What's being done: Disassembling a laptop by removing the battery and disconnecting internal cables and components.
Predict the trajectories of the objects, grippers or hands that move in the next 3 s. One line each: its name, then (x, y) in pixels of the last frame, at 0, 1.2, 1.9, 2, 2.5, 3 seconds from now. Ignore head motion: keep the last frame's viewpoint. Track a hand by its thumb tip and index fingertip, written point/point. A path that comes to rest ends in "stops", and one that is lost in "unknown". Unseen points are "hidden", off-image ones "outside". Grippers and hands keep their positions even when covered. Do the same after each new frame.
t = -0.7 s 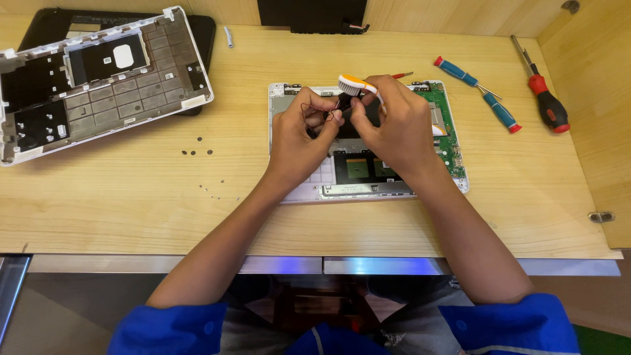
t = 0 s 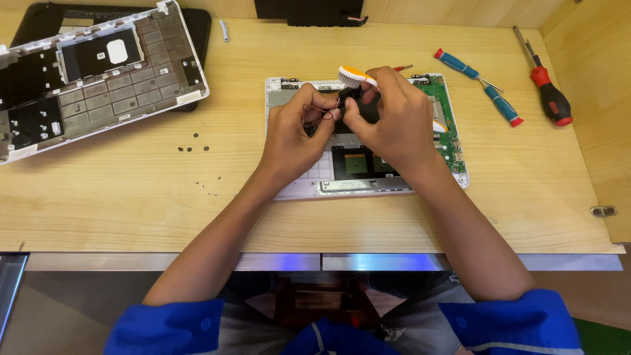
small black speaker module with wires: (347, 96) (342, 92) (347, 95) (349, 95) (346, 97) (351, 82)
left hand: (335, 112)/(333, 108) (332, 104)/(324, 103) (337, 105)/(329, 105) (337, 106)/(329, 104) (336, 108)/(329, 107) (329, 96)/(329, 102)
right hand: (350, 98)/(364, 86) (352, 97)/(363, 88) (350, 96)/(358, 90) (355, 95)/(356, 89) (355, 97)/(360, 96) (363, 87)/(362, 74)

